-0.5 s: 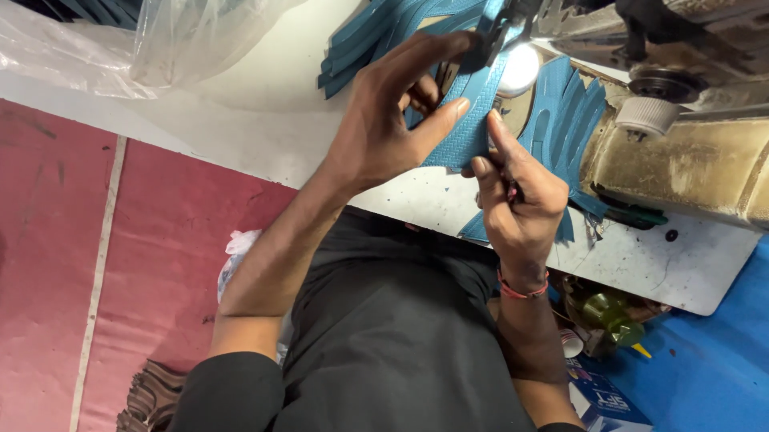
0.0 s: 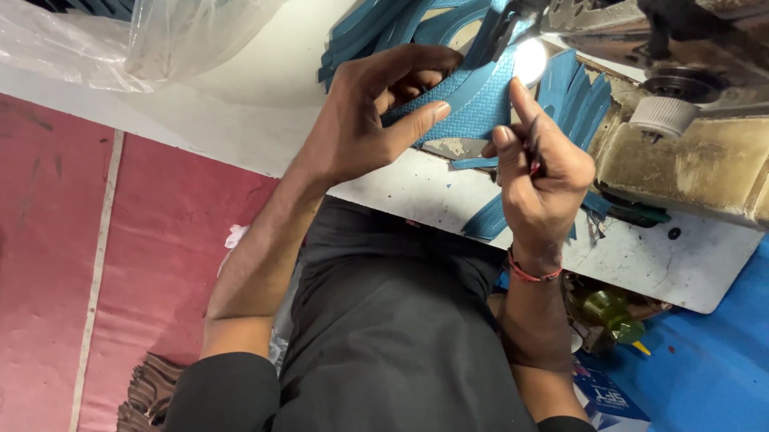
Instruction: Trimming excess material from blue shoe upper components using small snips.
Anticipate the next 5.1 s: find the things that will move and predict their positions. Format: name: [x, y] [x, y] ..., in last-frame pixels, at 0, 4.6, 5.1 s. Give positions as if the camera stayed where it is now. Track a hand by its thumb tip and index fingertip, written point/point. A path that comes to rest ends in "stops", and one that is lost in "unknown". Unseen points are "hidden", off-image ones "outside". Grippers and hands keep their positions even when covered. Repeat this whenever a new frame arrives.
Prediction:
blue shoe upper piece: [471, 102] [494, 45] [491, 41]
left hand: [441, 111]/[454, 60] [527, 70]/[508, 10] [524, 73]/[504, 13]

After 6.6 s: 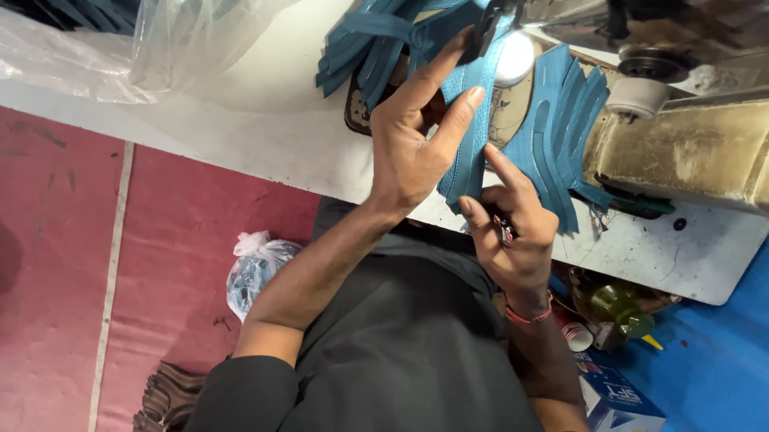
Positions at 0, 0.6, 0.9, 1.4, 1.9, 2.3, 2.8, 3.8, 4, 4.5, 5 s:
red-handled thread snips: [505, 229] [470, 199] [471, 177] [512, 133] [555, 142] [555, 139] [573, 144] [583, 201] [561, 220] [581, 249] [547, 218]
blue shoe upper piece: [470, 114] [462, 100] [462, 88] [466, 66] [485, 41] [493, 29] [445, 78] stops
blue shoe upper piece: [536, 146] [536, 146] [536, 146] [536, 146] [536, 146] [536, 146] [557, 153] [610, 201] [592, 210] [585, 212] [548, 202]
left hand: [474, 96]/[461, 45] [466, 77]/[464, 29] [451, 84]/[460, 20] [446, 80]/[458, 20] [463, 38]/[471, 0] [463, 22]/[465, 30] [456, 171]/[467, 136] [479, 234]/[535, 186] [503, 233]/[518, 191] [498, 217]/[499, 173] [483, 215]/[492, 181]
right hand: [462, 198]/[492, 147] [432, 172]/[474, 124] [436, 147]/[482, 99] [459, 109]/[500, 67] [505, 108]/[519, 80] [547, 132]/[565, 109] [526, 152]/[562, 131] [545, 183]/[541, 188] [530, 201]/[532, 200] [543, 221]/[536, 202] [504, 200]/[502, 187]

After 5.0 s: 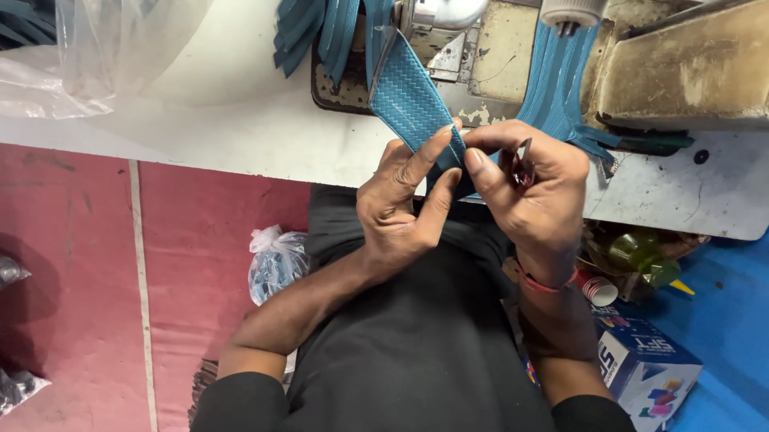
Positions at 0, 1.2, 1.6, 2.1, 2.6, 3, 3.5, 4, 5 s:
red-handled thread snips: [521, 167] [518, 141] [519, 147] [485, 166] [559, 116] [511, 155] [511, 139] [511, 143] [532, 140]
blue shoe upper piece: [442, 150] [438, 135] [433, 129] [444, 116] [423, 126] [425, 122] [427, 122] [424, 121] [410, 117]
left hand: [453, 175]/[446, 135] [449, 171]/[445, 124] [444, 163]/[439, 115] [444, 162]/[456, 122] [438, 160]/[430, 110] [436, 158]/[428, 109] [440, 164]/[438, 118] [438, 159]/[429, 115] [426, 146]/[408, 93]
right hand: [470, 155]/[466, 140] [467, 146]/[459, 139] [467, 142]/[458, 133] [462, 132]/[474, 127] [526, 94]/[531, 108] [460, 138]/[460, 124] [462, 149]/[453, 137] [463, 147]/[453, 130] [503, 114]/[510, 129]

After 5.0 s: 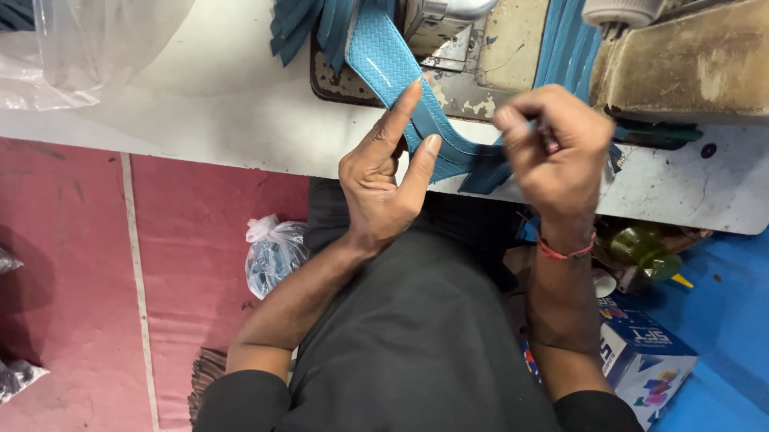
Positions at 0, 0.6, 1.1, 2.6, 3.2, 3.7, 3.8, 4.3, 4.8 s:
red-handled thread snips: [548, 137] [527, 132] [520, 132] [514, 138] [519, 137] [481, 167] [479, 164] [522, 141] [517, 134]
left hand: [435, 142]/[417, 85] [443, 149]/[434, 100] [443, 150]/[436, 100] [442, 148]/[437, 102] [439, 146]/[433, 96] [440, 143]/[443, 100] [442, 142]/[445, 99] [431, 136]/[418, 83] [435, 143]/[427, 94]
right hand: [518, 108]/[524, 124] [468, 140]/[462, 129] [471, 137]/[462, 128] [466, 134]/[467, 127] [466, 142]/[461, 129] [459, 139]/[465, 122] [460, 137]/[470, 125] [489, 108]/[506, 119] [468, 137]/[461, 128]

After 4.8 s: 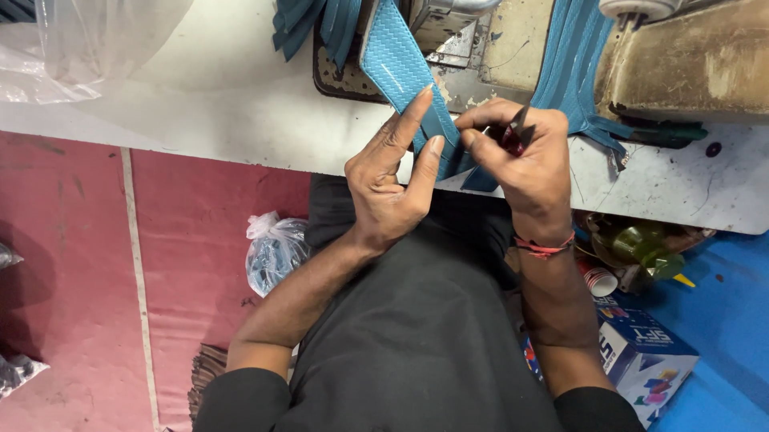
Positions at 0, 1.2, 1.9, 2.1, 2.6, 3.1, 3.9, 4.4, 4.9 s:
red-handled thread snips: [517, 133] [481, 162] [547, 129] [576, 111] [581, 134] [635, 125] [615, 93] [434, 181] [527, 134]
blue shoe upper piece: [437, 124] [439, 116] [428, 118] [424, 118] [393, 119] [200, 99] [156, 83] [216, 135] [427, 179]
left hand: [435, 142]/[427, 93] [439, 144]/[447, 102] [428, 134]/[411, 83] [425, 133]/[405, 81] [382, 111]/[358, 56] [165, 68]/[108, 6] [103, 61]/[65, 26] [190, 122]/[118, 76] [420, 188]/[437, 158]
right hand: [468, 136]/[460, 127] [460, 143]/[470, 123] [512, 107]/[525, 116] [539, 86]/[546, 101] [559, 109]/[559, 114] [637, 131]/[656, 127] [619, 103]/[632, 88] [426, 194]/[429, 162] [469, 133]/[467, 97]

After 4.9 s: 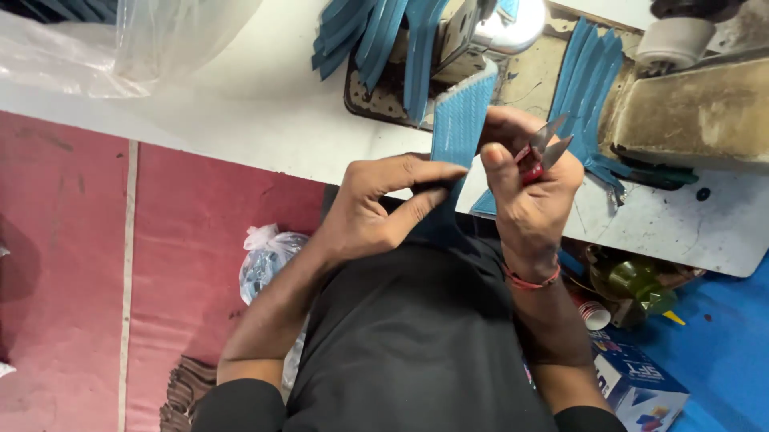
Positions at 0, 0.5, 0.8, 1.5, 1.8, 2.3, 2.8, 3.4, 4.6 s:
red-handled thread snips: [541, 151] [521, 108] [533, 75] [537, 98] [566, 134] [592, 125] hidden hidden [494, 176]
blue shoe upper piece: [447, 186] [422, 121] [424, 98] [427, 101] [422, 105] [439, 90] [430, 84] [428, 76] [448, 100]
left hand: [438, 195]/[457, 168] [443, 106]/[443, 73] [437, 58]/[442, 20] [436, 46]/[442, 7] [435, 38]/[443, 0] [450, 13]/outside outside outside [466, 69]/outside
right hand: [491, 146]/[488, 117] [459, 107]/[465, 103] [466, 69]/[461, 70] [494, 92]/[498, 61] [533, 134]/[554, 97] [571, 130]/[598, 96] [598, 4]/outside outside [465, 159]/[487, 98]

